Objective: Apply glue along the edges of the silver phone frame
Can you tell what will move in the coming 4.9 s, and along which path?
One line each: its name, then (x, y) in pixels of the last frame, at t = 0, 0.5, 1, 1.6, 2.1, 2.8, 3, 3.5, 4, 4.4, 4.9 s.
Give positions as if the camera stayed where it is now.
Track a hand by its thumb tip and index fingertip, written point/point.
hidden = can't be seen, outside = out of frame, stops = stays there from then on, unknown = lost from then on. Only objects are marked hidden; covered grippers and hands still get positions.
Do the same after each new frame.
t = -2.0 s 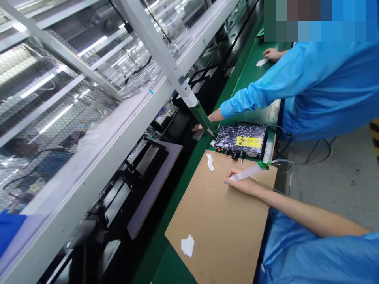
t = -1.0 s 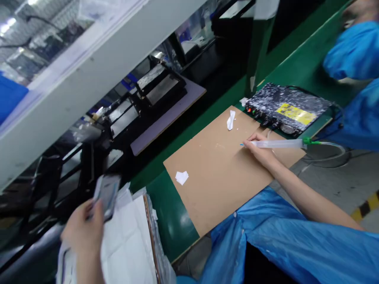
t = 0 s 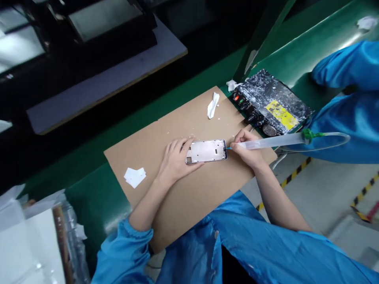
silver phone frame: (206, 151) (203, 152) (198, 153) (200, 160) stops
translucent glue syringe: (272, 142) (277, 143) (262, 151) (246, 145) stops
left hand: (202, 162)/(194, 139) (201, 161)/(194, 142) (197, 161)/(188, 141) (204, 163)/(200, 150) stops
right hand: (229, 144)/(238, 146) (229, 144)/(242, 149) (219, 142)/(228, 142) (206, 142)/(213, 141) stops

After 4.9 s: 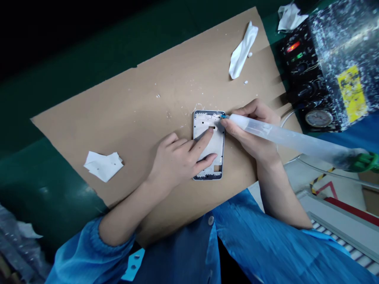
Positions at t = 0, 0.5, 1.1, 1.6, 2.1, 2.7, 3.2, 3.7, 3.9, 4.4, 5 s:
silver phone frame: (208, 145) (209, 145) (209, 145) (209, 146) (207, 149) (210, 146) (201, 161) (208, 165) stops
translucent glue syringe: (295, 140) (294, 140) (293, 141) (307, 137) (315, 139) (306, 139) (283, 140) (268, 151) stops
left hand: (213, 152)/(210, 132) (213, 152)/(210, 132) (212, 151)/(210, 132) (213, 152)/(210, 132) (197, 155)/(222, 144) (211, 157)/(207, 131) (212, 151)/(194, 129) (215, 145)/(196, 131) stops
right hand: (220, 122)/(234, 120) (220, 121)/(233, 120) (221, 121)/(234, 119) (232, 117)/(245, 120) (256, 106)/(258, 114) (249, 110)/(254, 115) (221, 133)/(232, 134) (212, 143)/(220, 142) stops

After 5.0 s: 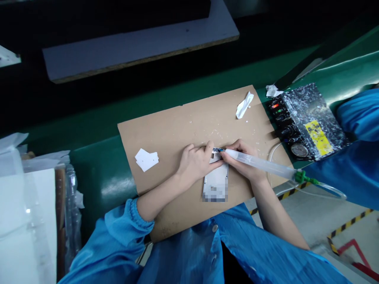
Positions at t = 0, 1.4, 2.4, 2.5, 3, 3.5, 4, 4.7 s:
translucent glue syringe: (259, 163) (271, 160) stops
left hand: (221, 160)/(210, 147) (225, 159)/(212, 142) (225, 159)/(213, 140) stops
right hand: (221, 154)/(227, 155) (223, 150)/(233, 152) (224, 150)/(235, 152) stops

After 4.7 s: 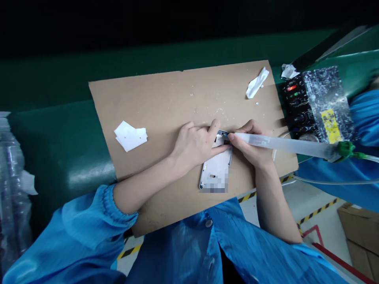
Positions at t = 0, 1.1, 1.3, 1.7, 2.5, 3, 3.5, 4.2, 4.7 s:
translucent glue syringe: (285, 144) (280, 145) (280, 145) (278, 146) (280, 146) (280, 146) (279, 146) stops

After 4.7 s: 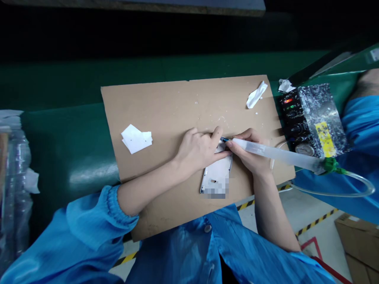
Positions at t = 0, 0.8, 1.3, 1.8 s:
translucent glue syringe: (275, 154) (276, 154) (274, 152) (265, 151)
left hand: (226, 151)/(216, 133) (227, 152)/(216, 132) (227, 152)/(215, 132) (218, 150)/(205, 133)

